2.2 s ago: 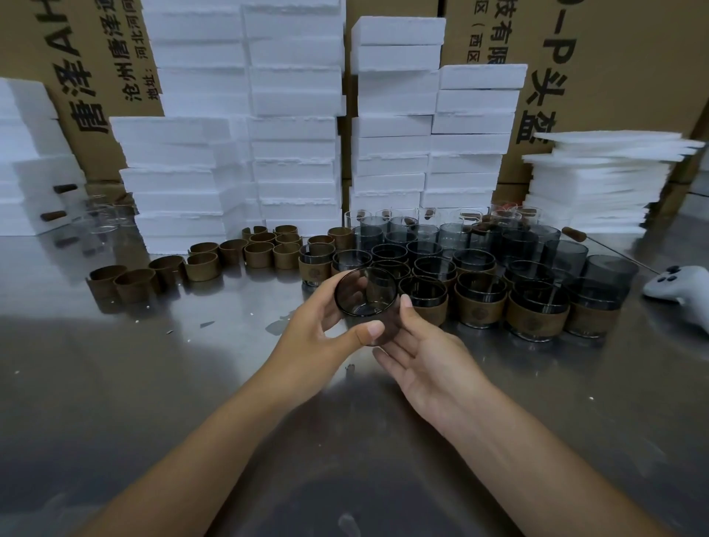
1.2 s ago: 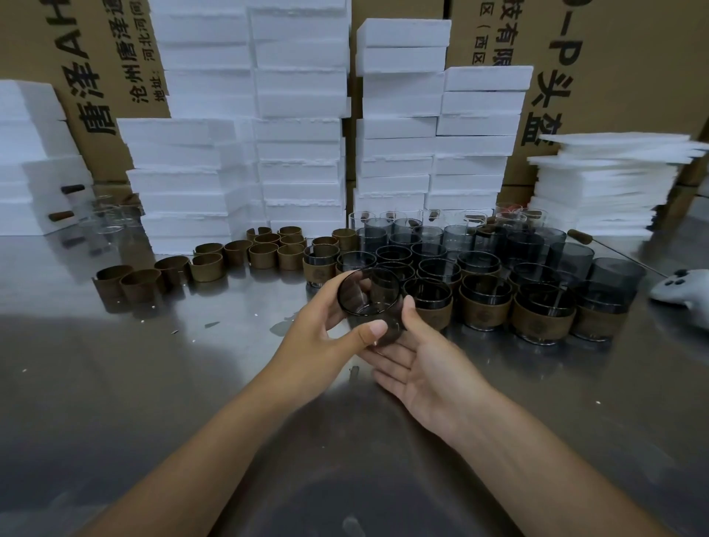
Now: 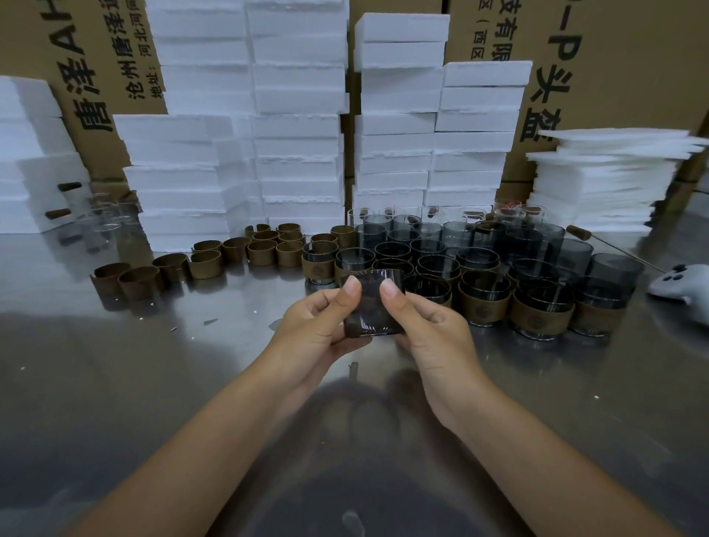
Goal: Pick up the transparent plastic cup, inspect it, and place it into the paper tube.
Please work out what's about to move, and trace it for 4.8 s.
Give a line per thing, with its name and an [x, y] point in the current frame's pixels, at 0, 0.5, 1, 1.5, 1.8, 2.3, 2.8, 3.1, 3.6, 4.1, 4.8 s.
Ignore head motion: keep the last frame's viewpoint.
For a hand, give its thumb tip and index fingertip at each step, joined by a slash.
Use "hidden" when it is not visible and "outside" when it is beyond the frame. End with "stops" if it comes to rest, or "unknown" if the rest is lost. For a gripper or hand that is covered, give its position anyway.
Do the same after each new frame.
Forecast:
left hand: [356, 281]/[376, 290] [344, 262]/[388, 278] [368, 288]/[378, 293] [360, 287]/[378, 288] [363, 276]/[383, 284] [384, 300]/[373, 287] [369, 297]/[375, 289] [368, 291]/[376, 286] [366, 295]/[361, 274] [376, 288]/[369, 264] [369, 301]/[371, 300]
right hand: [383, 286]/[362, 291] [404, 271]/[353, 287] [392, 285]/[374, 288] [395, 281]/[363, 282] [407, 274]/[369, 277] [387, 291]/[373, 283] [393, 285]/[370, 279] [402, 273]/[361, 290] [386, 286]/[367, 283] [396, 281]/[372, 298] [375, 296]/[373, 293]

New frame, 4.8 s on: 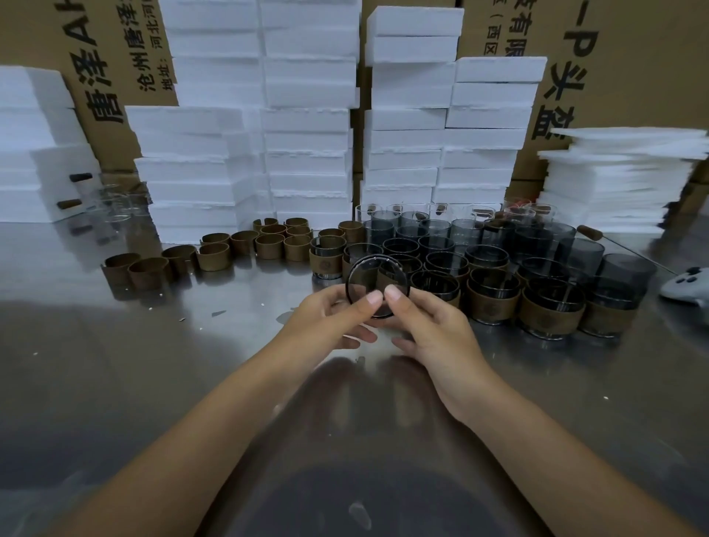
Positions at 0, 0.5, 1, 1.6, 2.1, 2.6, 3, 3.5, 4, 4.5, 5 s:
smoky transparent cup: [378, 287] [384, 289] [387, 293] [380, 294] [384, 290] [389, 290] [390, 295] [401, 305] [405, 302] [406, 295] [403, 292]
brown paper tube sleeve: [214, 257] [214, 257] [210, 253] [230, 269] [356, 269] [380, 269] [383, 266] [401, 280] [408, 276] stops
left hand: [378, 295]/[380, 296] [387, 297]/[383, 304] [254, 258]/[249, 245] [244, 258]/[243, 266] [356, 246]/[362, 266] [394, 275]/[366, 236] [413, 277]/[380, 234] [392, 274]/[391, 244] [390, 280]/[386, 249] [381, 283]/[399, 260] [388, 279]/[383, 269]
right hand: [384, 291]/[381, 288] [393, 293]/[386, 291] [397, 291]/[389, 301] [395, 287]/[388, 295] [393, 283]/[392, 295] [397, 280]/[393, 292] [408, 273]/[389, 271] [432, 258]/[375, 266] [407, 281]/[391, 267] [416, 275]/[399, 262] [420, 272]/[396, 277]

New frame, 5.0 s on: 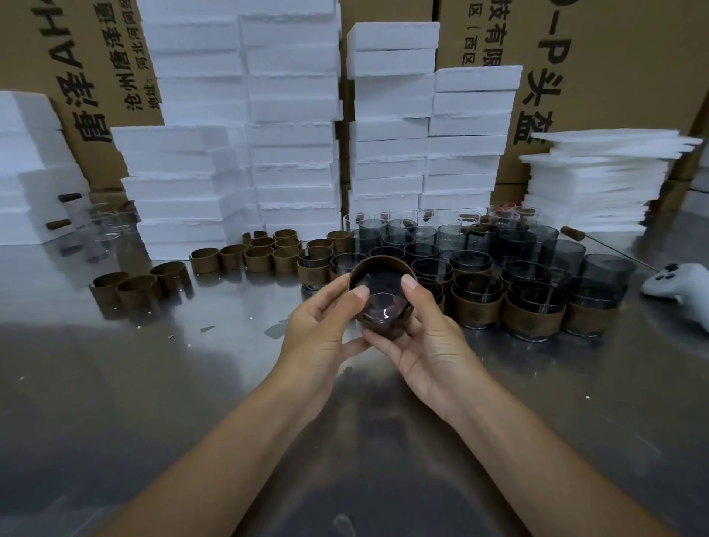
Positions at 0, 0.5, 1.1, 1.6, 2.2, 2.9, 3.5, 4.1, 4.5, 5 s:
smoky transparent cup: [384, 301] [382, 297] [381, 298] [379, 312] [388, 319] [451, 329] [434, 311] [434, 305] stops
brown paper tube sleeve: [382, 288] [381, 292] [380, 301] [370, 307] [387, 329] [448, 341] [432, 320] [436, 316] stops
smoky transparent cup: [422, 240] [422, 240] [422, 240] [422, 240] [422, 240] [422, 240] [422, 240] [415, 230] [409, 222] [402, 212]
left hand: [369, 289]/[366, 279] [365, 301]/[374, 292] [362, 307]/[364, 291] [378, 325]/[365, 274] [364, 318]/[369, 291] [350, 312]/[359, 300] [344, 308]/[354, 298] stops
right hand: [398, 282]/[376, 288] [414, 275]/[379, 283] [406, 280]/[379, 288] [408, 276]/[357, 296] [363, 326]/[394, 272] [415, 328]/[461, 275] [416, 312]/[456, 264] [402, 232]/[398, 225] [407, 243]/[411, 246] [404, 206]/[404, 207]

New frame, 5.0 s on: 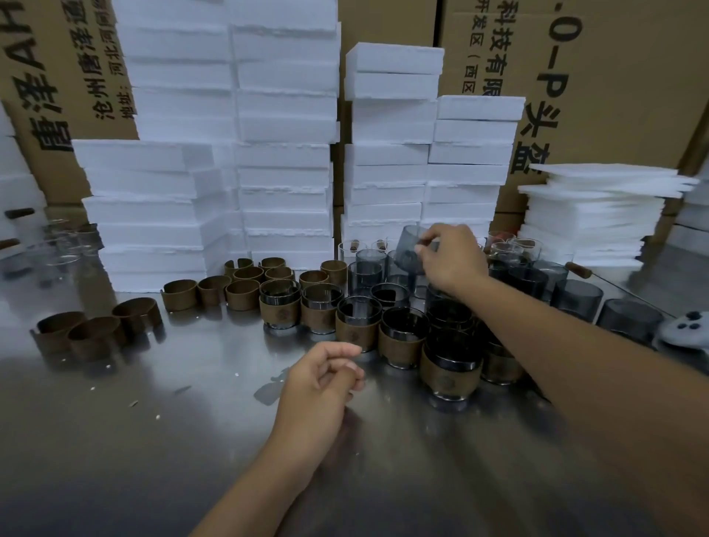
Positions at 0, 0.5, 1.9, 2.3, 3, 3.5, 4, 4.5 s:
smoky transparent cup: [412, 249] [386, 356] [428, 393] [416, 390] [413, 414] [425, 398] [404, 405] [406, 414]
left hand: [350, 365]/[362, 353] [362, 358]/[363, 327] [405, 395]/[411, 353] [376, 373]/[383, 335] [394, 380]/[416, 341] [385, 371]/[412, 349] [361, 363]/[381, 330] [366, 359]/[412, 357]
right hand: [415, 242]/[414, 243] [389, 341]/[387, 338] [395, 375]/[413, 344] [394, 374]/[405, 341] [356, 412]/[380, 360] [390, 377]/[411, 346] [370, 398]/[395, 353] [370, 400]/[394, 358]

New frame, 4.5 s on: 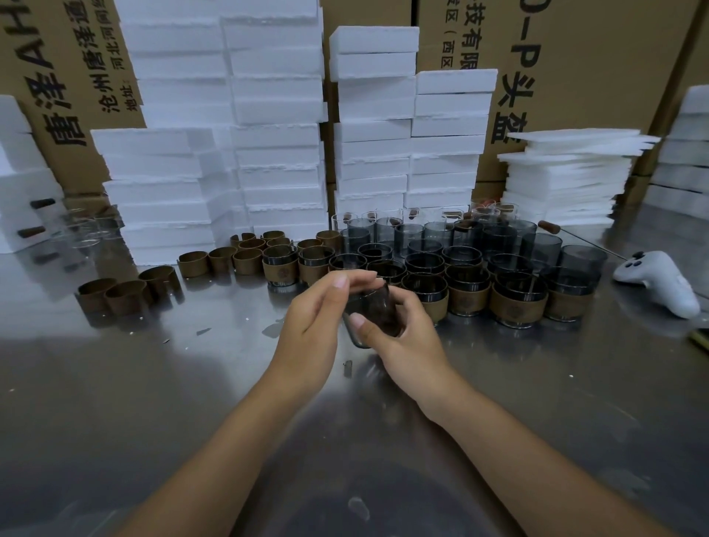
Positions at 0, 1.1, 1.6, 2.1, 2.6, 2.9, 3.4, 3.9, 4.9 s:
smoky transparent cup: [372, 313] [358, 304] [370, 312] [371, 302] stops
left hand: [342, 277]/[378, 277] [357, 295]/[351, 275] [388, 325]/[369, 280] [381, 308]/[366, 266] [385, 319]/[367, 272] [385, 321]/[367, 272] [378, 307]/[362, 268] [381, 315]/[362, 269] [360, 295]/[370, 291]
right hand: [351, 317]/[370, 287] [348, 323]/[361, 282] [390, 304]/[378, 303] [395, 285]/[351, 288] [390, 294]/[367, 315] [391, 297]/[373, 296] [391, 285]/[348, 296] [389, 292]/[368, 308] [365, 286]/[356, 293]

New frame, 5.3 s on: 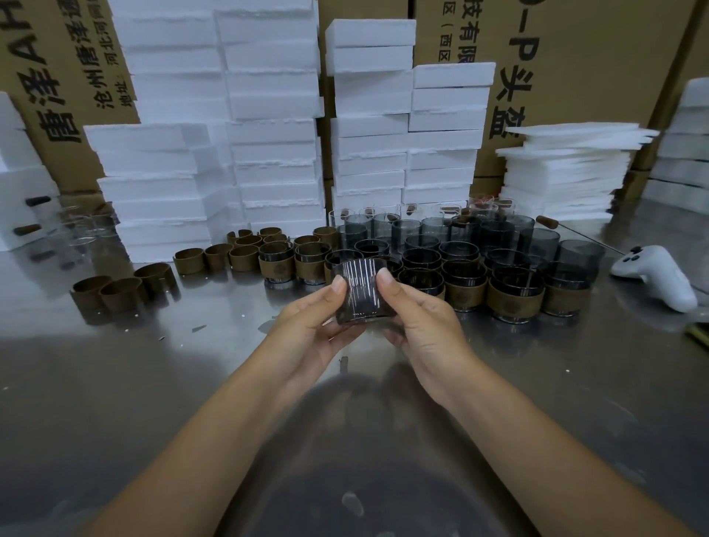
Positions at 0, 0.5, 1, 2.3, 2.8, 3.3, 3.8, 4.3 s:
left hand: [345, 280]/[374, 282] [348, 280]/[368, 284] [351, 284]/[375, 289] [336, 279]/[366, 286] [350, 288]/[361, 287] [340, 282]/[352, 273] [351, 293]/[353, 293] [349, 284]/[362, 309]
right hand: [380, 273]/[357, 282] [377, 272]/[361, 281] [370, 278]/[353, 291] [383, 275]/[368, 281] [368, 281]/[371, 282] [380, 276]/[372, 273] [383, 267]/[358, 291] [356, 291]/[363, 292]

